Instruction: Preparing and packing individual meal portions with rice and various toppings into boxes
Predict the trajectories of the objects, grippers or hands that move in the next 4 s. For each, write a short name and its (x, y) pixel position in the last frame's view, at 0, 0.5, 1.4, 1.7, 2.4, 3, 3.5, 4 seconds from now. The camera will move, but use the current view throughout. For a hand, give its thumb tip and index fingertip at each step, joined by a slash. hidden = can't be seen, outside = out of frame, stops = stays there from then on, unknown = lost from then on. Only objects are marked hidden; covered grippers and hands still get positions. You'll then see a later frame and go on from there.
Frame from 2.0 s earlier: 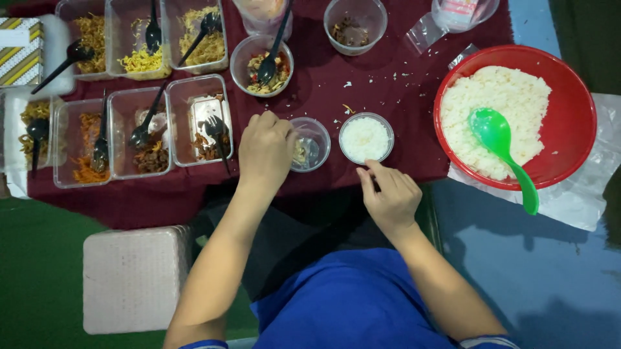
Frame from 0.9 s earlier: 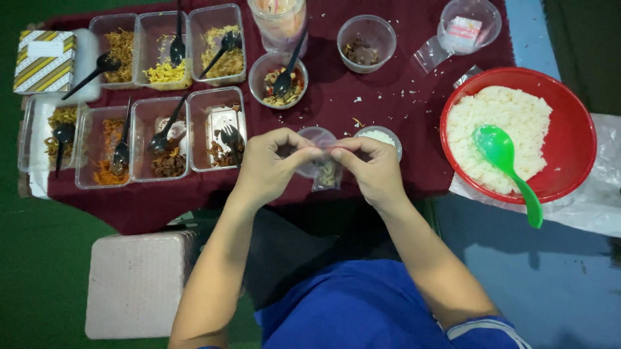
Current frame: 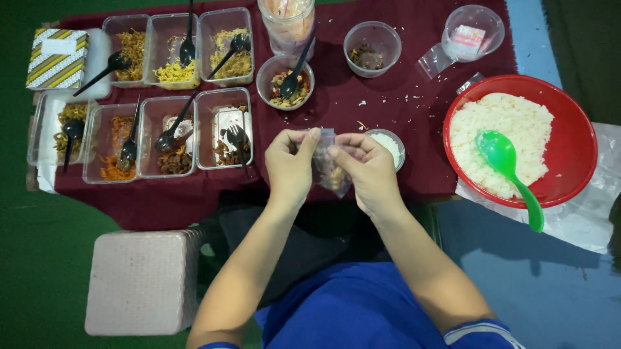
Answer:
small zip bags of toppings: (328, 165) (326, 164) (346, 185) (328, 187) (307, 192) (363, 148) (494, 52) outside
clear plastic rice mold cup: (386, 148) (386, 148) (386, 148) (386, 148) (374, 167) (475, 143) outside hidden
left hand: (319, 131)/(315, 137) (325, 146)/(316, 148) (351, 196)/(347, 184) (332, 181)/(331, 179) (300, 180)/(304, 182) (350, 129)/(363, 131) (496, 27)/(506, 33) outside
right hand: (330, 148)/(338, 138) (336, 133)/(345, 128) (342, 185)/(357, 163) (374, 180)/(411, 160) (355, 173)/(405, 131) (402, 183)/(494, 140) (578, 120)/outside outside

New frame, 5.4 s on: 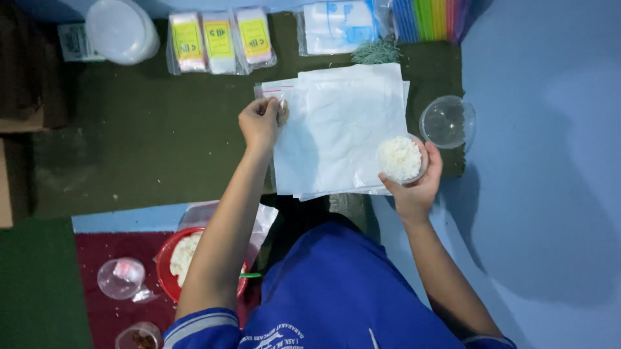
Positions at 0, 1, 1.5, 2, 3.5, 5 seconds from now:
small zip bags of toppings: (276, 104) (271, 133) (265, 133) stops
clear plastic rice mold cup: (402, 159) (383, 141) (375, 131) (333, 130) stops
brown cardboard clamshell box: hidden hidden hidden hidden outside (75, 135)
left hand: (277, 103)/(276, 101) (263, 130)/(263, 127) (330, 189)/(328, 164) (332, 190)/(329, 161) (266, 170)/(262, 167) (123, 185)/(42, 182)
right hand: (375, 174)/(429, 145) (368, 157)/(400, 130) (391, 134)/(388, 121) (321, 148)/(328, 117) (319, 163)/(326, 126) (227, 173)/(215, 135)

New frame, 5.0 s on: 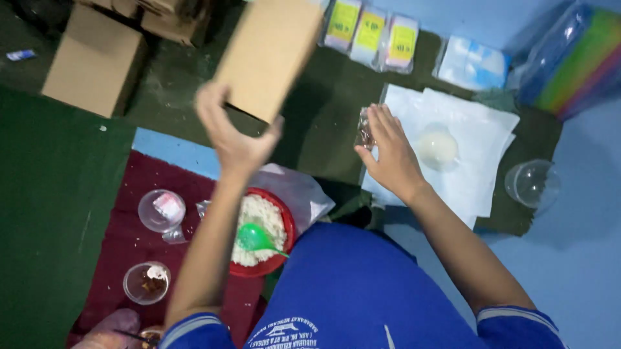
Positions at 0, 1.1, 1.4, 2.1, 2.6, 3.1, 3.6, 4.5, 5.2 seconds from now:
small zip bags of toppings: (365, 128) (365, 128) (365, 128) (365, 128) (368, 129) (414, 143) (422, 135) (363, 116) (358, 117)
brown cardboard clamshell box: (269, 56) (337, 125) (316, 115) (293, 113) (294, 112) (319, 113) (333, 116) stops
left hand: (276, 119)/(227, 86) (341, 166)/(314, 139) (270, 135)/(280, 130) (246, 152)/(246, 154) (303, 155)/(257, 146) (332, 155)/(310, 146) (332, 156)/(320, 146) (331, 162)/(321, 153) (332, 161)/(322, 152)
right hand: (356, 148)/(368, 109) (359, 173)/(353, 146) (359, 174)/(352, 144) (386, 153)/(405, 132) (373, 122)/(383, 120) (428, 139)/(433, 142) (437, 126)/(439, 128) (377, 105)/(376, 100) (378, 111)/(380, 101)

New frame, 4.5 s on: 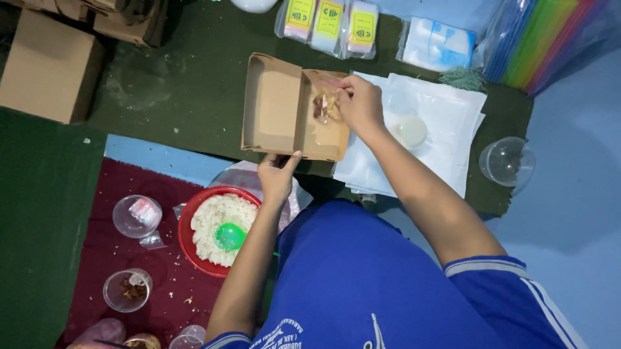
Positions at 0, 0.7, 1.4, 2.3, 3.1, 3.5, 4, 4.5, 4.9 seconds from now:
left hand: (301, 152)/(292, 144) (302, 151)/(292, 144) (308, 113)/(302, 98) (326, 96)/(321, 95) (318, 122)/(319, 120) (325, 116)/(328, 110) (335, 117)/(335, 111) (338, 131)/(337, 96) (348, 150)/(354, 134)
right hand: (341, 91)/(339, 86) (344, 98)/(344, 88) (341, 153)/(342, 134) (342, 157)/(343, 140) (344, 156)/(344, 138) (343, 157)/(343, 137) (344, 156)/(344, 139) (343, 159)/(345, 140) (403, 150)/(416, 131)

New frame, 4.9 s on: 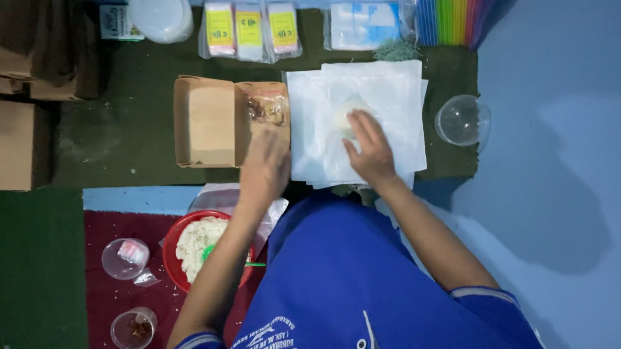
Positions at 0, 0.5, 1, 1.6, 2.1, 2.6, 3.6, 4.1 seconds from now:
clear plastic rice mold cup: (350, 117) (353, 118) (351, 123) (353, 123) (354, 125) (352, 122) (374, 98) (441, 94)
left hand: (287, 151)/(286, 135) (341, 191)/(348, 164) (346, 189)/(356, 163) (342, 188)/(355, 164) (326, 190)/(335, 162) (326, 188)/(334, 163) (323, 186)/(334, 163) (329, 190)/(335, 163)
right hand: (342, 138)/(347, 116) (346, 138)/(359, 104) (340, 148)/(349, 114) (344, 146)/(351, 115) (341, 145)/(345, 110) (342, 143)/(344, 105) (358, 118)/(382, 75) (436, 96)/(450, 66)

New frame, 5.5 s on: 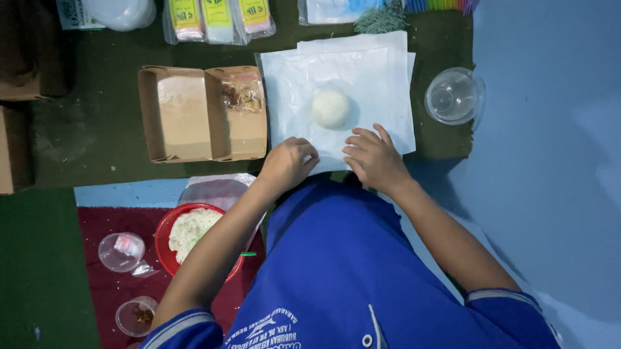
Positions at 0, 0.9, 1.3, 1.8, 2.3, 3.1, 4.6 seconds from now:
white wrapping paper sheet: (336, 110) (330, 98) (331, 97) (331, 96) (332, 94) (336, 97) (329, 92)
left hand: (316, 159)/(315, 158) (275, 119)/(277, 100) (322, 176)/(327, 157) (340, 154)/(338, 118) (329, 140)/(332, 118) (323, 71)/(322, 73) (332, 120)/(343, 103)
right hand: (344, 161)/(346, 152) (350, 100)/(351, 101) (347, 98)/(350, 101) (347, 93)/(350, 96) (342, 139)/(327, 111) (326, 141)/(329, 110) (352, 37)/(352, 36)

